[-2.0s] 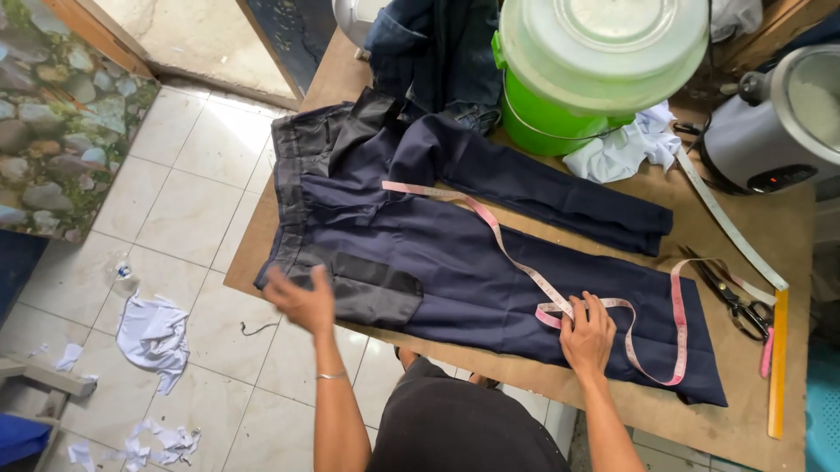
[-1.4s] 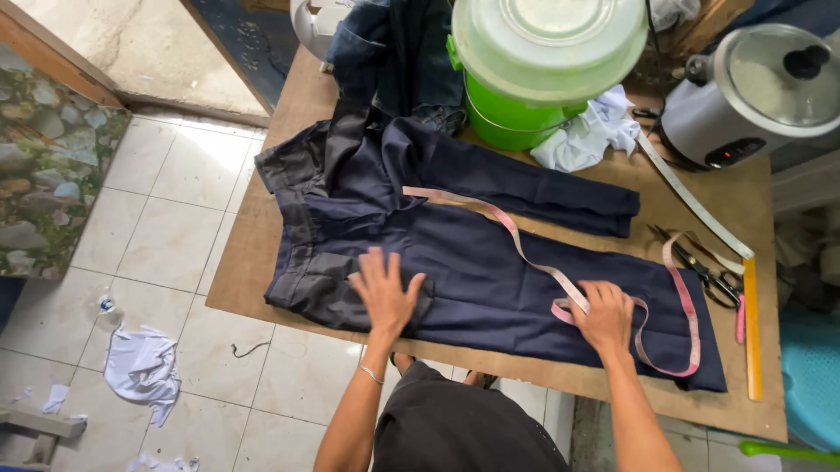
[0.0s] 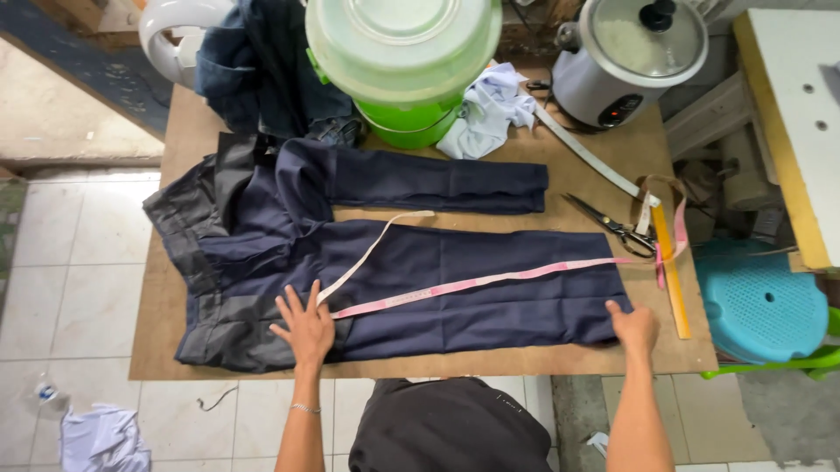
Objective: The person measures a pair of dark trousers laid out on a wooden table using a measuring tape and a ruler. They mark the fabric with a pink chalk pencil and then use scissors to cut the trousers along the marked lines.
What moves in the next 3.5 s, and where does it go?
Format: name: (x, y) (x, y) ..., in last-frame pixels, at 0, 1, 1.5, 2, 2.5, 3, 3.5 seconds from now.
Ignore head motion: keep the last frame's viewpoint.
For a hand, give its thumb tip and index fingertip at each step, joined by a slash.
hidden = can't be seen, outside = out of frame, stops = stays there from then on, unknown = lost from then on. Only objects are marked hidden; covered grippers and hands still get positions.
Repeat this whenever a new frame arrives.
pink measuring tape: (472, 282) (463, 261) (426, 303) (396, 334) (398, 338) (403, 333) (394, 338)
left hand: (320, 307)/(316, 283) (390, 280)/(390, 271) (279, 277)/(281, 279) (200, 337)/(206, 341) (184, 349)/(158, 354) (181, 351)/(175, 350) (181, 322)/(174, 341)
right hand: (608, 300)/(632, 306) (403, 283)/(399, 270) (438, 321)/(434, 295) (399, 333)/(404, 346) (410, 345)/(417, 348) (413, 341)/(422, 343) (409, 346)/(417, 347)

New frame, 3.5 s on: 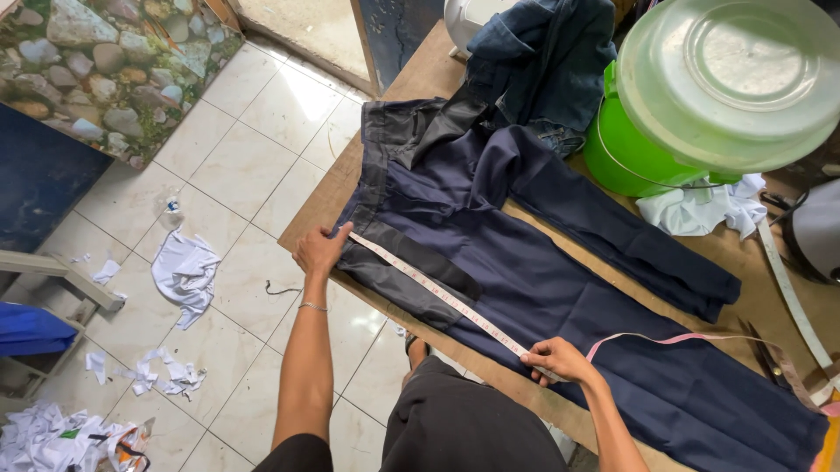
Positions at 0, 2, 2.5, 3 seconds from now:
pink measuring tape: (514, 347) (519, 365) (547, 367) (548, 363)
right hand: (522, 363)/(527, 368) outside outside outside

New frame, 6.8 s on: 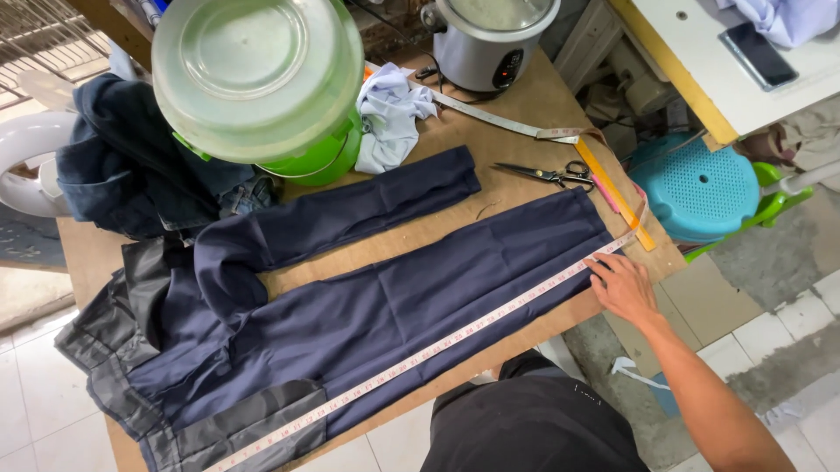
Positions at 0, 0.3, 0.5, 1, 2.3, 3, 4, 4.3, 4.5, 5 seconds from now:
pink measuring tape: (453, 340) (447, 341) (448, 340) (458, 337) (479, 328) (484, 326) (488, 329) (476, 333) (529, 288) (554, 232)
pink chalk pencil: (605, 194) (605, 194) (605, 194) (605, 194) (604, 197) (599, 234) (602, 246) (584, 261) (639, 188) (650, 186)
right hand: (591, 276)/(585, 263) (596, 272)/(584, 263) (594, 270)/(586, 260) (584, 269)/(591, 255) (617, 209)/(617, 198) (594, 245)/(589, 243) (595, 248)/(586, 244) (586, 270)/(582, 262) (637, 213)/(641, 210) (626, 186)/(626, 191)

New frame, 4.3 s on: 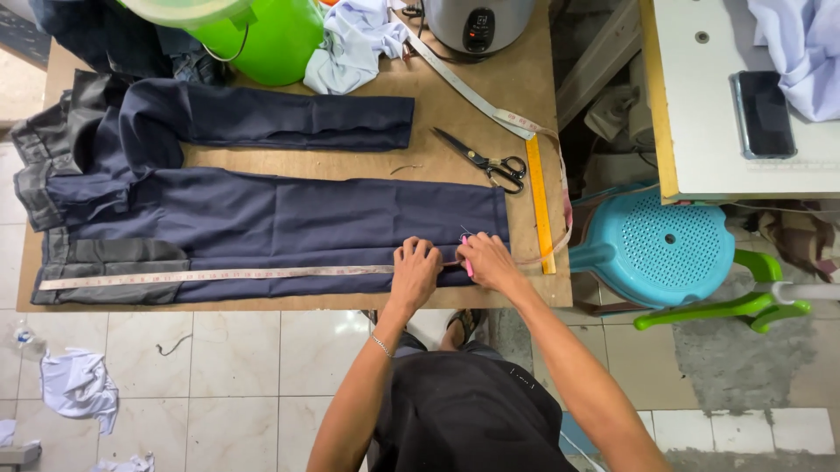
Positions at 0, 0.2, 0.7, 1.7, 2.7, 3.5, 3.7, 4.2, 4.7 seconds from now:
dark navy trousers: (239, 212) (239, 212) (239, 212) (200, 213) (204, 204) stops
pink measuring tape: (322, 271) (391, 256) (410, 206) (486, 165) (486, 240) (478, 243) (480, 239) stops
pink chalk pencil: (466, 257) (552, 210) (516, 199) (448, 176) (433, 237) (433, 242) (431, 233) (412, 223) (430, 215)
left hand: (438, 269)/(434, 261) (387, 268)/(375, 264) (345, 233)/(318, 189) (369, 276)/(355, 244) (360, 261)/(334, 223) (418, 298)/(397, 253) (419, 297)/(393, 251) (417, 295)/(393, 248) (408, 269)/(398, 248)
right hand: (461, 265)/(461, 257) (538, 234)/(542, 232) (486, 187)/(489, 194) (438, 176)/(437, 165) (406, 233)/(408, 232) (414, 243)/(416, 239) (407, 229)/(410, 224) (389, 236)/(392, 237) (413, 209)/(411, 203)

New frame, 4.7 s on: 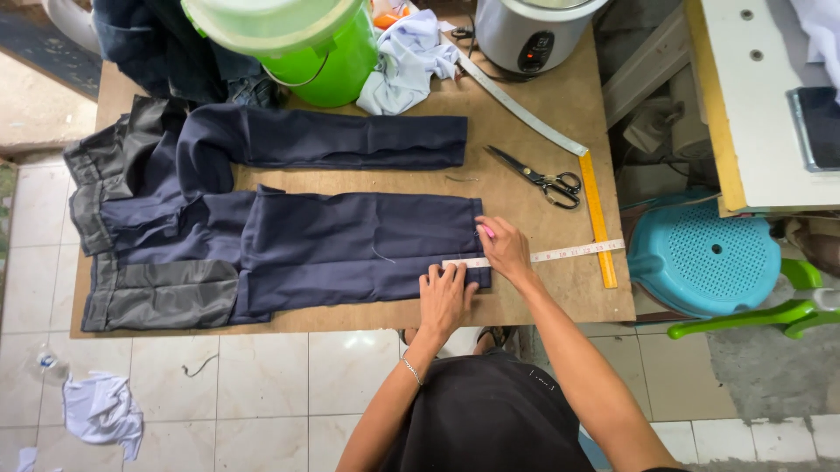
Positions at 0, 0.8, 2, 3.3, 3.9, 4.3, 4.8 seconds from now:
pink measuring tape: (545, 256) (465, 214) (534, 18) (492, 95) stops
pink chalk pencil: (486, 232) (526, 201) (526, 201) (526, 201) (517, 207) (510, 228) (574, 212)
yellow straight ruler: (597, 220) (597, 220) (595, 173) (460, 242) (452, 248) (456, 242) (456, 242)
left hand: (475, 287)/(463, 267) (243, 182)/(243, 188) outside (446, 243)/(443, 211) (456, 273)/(454, 235) (501, 245)/(498, 225) (513, 339)/(522, 309)
right hand: (478, 228)/(474, 221) (683, 268)/(683, 259) (554, 183)/(552, 171) (462, 267)/(470, 263) (522, 219)/(531, 204) (510, 229)/(511, 223) (584, 198)/(576, 205)

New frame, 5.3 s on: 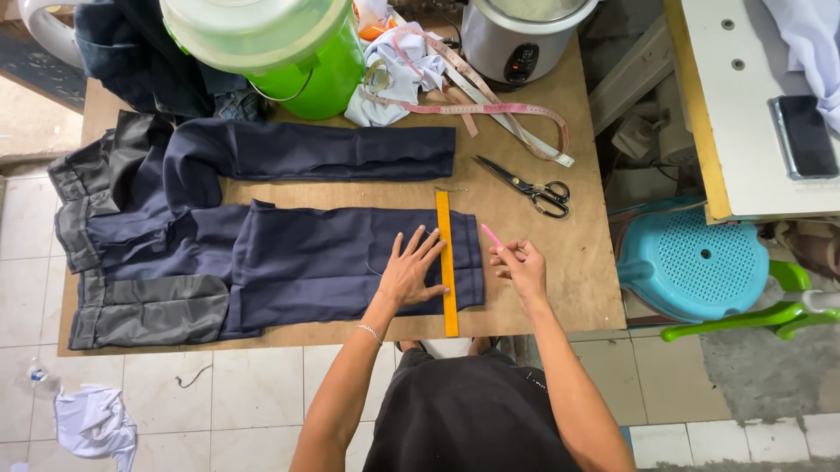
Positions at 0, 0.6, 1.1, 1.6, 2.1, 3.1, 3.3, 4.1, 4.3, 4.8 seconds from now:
pink chalk pencil: (495, 240) (473, 245) (474, 249) (462, 230) (455, 221) (479, 207) stops
yellow straight ruler: (446, 264) (445, 266) (444, 268) (446, 267) (446, 263) (422, 273) (390, 274) (385, 259) stops
black tailor scissors: (526, 187) (526, 187) (526, 187) (526, 187) (526, 187) (517, 184) (523, 194) (505, 365) (483, 377) (460, 357)
left hand: (449, 294)/(446, 242) (403, 272)/(403, 259) (445, 300)/(445, 242) (447, 298)/(444, 239) (445, 297)/(442, 238) (439, 296)/(423, 262) (422, 289)/(397, 256) (447, 294)/(438, 251) stops
right hand: (497, 250)/(506, 247) (481, 254)/(480, 249) (479, 254)/(475, 250) (464, 234)/(463, 232) (454, 227)/(455, 219) (520, 207)/(523, 185) (531, 215)/(539, 198) (489, 389)/(509, 377) (468, 397)/(486, 384) (443, 373)/(462, 367)

